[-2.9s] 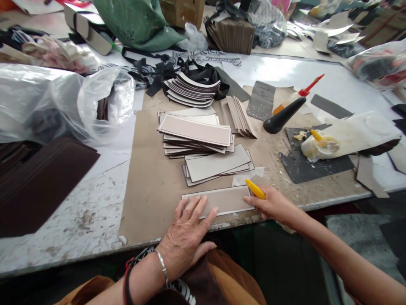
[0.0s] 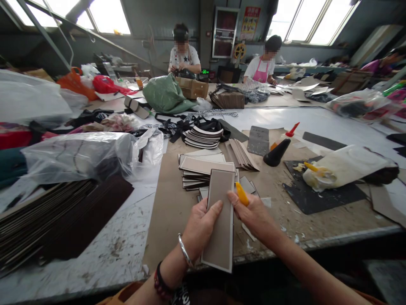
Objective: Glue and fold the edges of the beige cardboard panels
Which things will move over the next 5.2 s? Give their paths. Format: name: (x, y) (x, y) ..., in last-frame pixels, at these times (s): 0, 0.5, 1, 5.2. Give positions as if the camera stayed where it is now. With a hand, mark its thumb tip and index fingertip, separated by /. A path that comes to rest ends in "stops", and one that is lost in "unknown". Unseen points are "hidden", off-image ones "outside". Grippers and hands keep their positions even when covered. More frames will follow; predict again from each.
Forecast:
yellow-handled glue brush: (243, 196) (246, 202) (277, 201) (328, 164)
beige panel with light border: (219, 219) (217, 227) (227, 200) (209, 165)
grey dark-edged backing panel: (244, 186) (244, 186) hidden (223, 185)
left hand: (226, 202)/(226, 200) (226, 206)/(227, 208) (232, 195)/(231, 190) (208, 205)/(206, 192)
right hand: (229, 193)/(233, 207) (231, 201)/(236, 216) (259, 194)/(263, 211) (294, 165)/(285, 170)

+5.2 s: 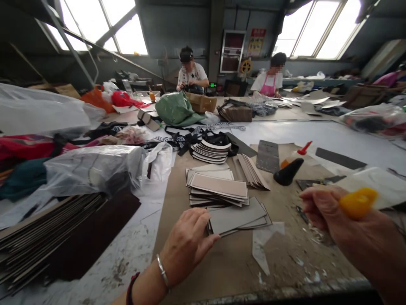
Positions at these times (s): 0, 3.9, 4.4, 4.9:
grey dark-edged backing panel: (236, 216) hidden (239, 233) (237, 233)
left hand: (219, 235)/(217, 219) (205, 183)/(204, 176) (214, 251)/(213, 225) (214, 252)/(210, 224)

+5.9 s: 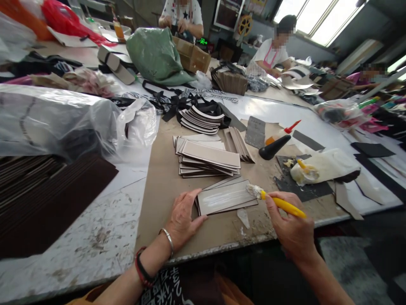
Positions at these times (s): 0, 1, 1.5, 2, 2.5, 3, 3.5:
yellow-handled glue brush: (277, 202) (235, 214) (253, 204) (277, 205) (248, 211) (238, 230) (268, 212)
right hand: (269, 198)/(267, 197) (229, 210)/(228, 208) (244, 200)/(242, 199) (267, 201)/(265, 198) (250, 211)/(240, 204) (228, 227)/(221, 222) (258, 209)/(255, 207)

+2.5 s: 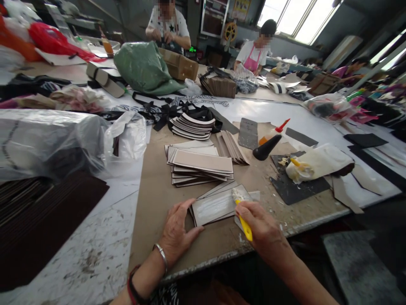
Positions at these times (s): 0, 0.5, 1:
yellow-handled glue brush: (242, 218) (231, 241) (261, 218)
right hand: (244, 217)/(234, 211) (221, 237)/(213, 234) (252, 215)/(248, 214)

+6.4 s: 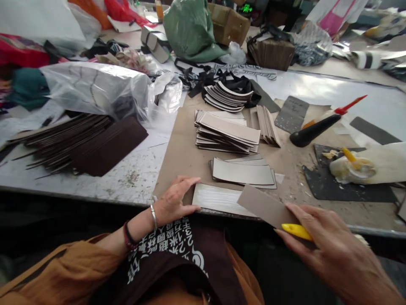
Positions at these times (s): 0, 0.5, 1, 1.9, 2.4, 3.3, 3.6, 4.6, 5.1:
yellow-handled glue brush: (301, 232) (261, 217) (245, 212) (239, 206) (236, 207) (237, 207) (259, 212) (261, 214) (284, 236)
grey dark-edged backing panel: (227, 200) (213, 200) (216, 198) (221, 196) (223, 196) (226, 197) (230, 199) stops
plain beige cardboard insert: (273, 212) (244, 205) (230, 202) (226, 197) (225, 197) (227, 198) (230, 199) stops
right hand: (289, 229)/(287, 204) (257, 217)/(254, 199) (243, 213)/(242, 200) (237, 206)/(233, 190) (240, 205)/(231, 190) (239, 206)/(232, 190) (253, 213)/(252, 195) (255, 215)/(252, 198) (286, 221)/(274, 201)

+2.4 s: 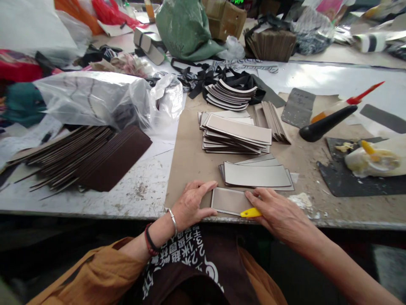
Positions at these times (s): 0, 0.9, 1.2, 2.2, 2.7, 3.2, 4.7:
yellow-handled glue brush: (253, 213) (254, 213) (278, 217) (280, 218) (312, 243) (289, 249) (332, 168)
grey dark-edged backing panel: (239, 202) (242, 203) (245, 205) (246, 205) (248, 205) (247, 205) (258, 165)
plain beige cardboard insert: (240, 202) (243, 203) (246, 205) (247, 205) (249, 205) (248, 204) (258, 165)
left hand: (216, 212)/(216, 184) (216, 213)/(220, 199) (216, 213)/(220, 198) (246, 236)/(251, 205) (243, 230)/(250, 205) (244, 230)/(250, 206) (233, 147)/(231, 154)
right hand: (256, 210)/(246, 195) (256, 211)/(246, 194) (272, 218)/(269, 198) (273, 219)/(268, 201) (311, 226)/(295, 206) (295, 235)/(273, 215) (302, 161)/(304, 183)

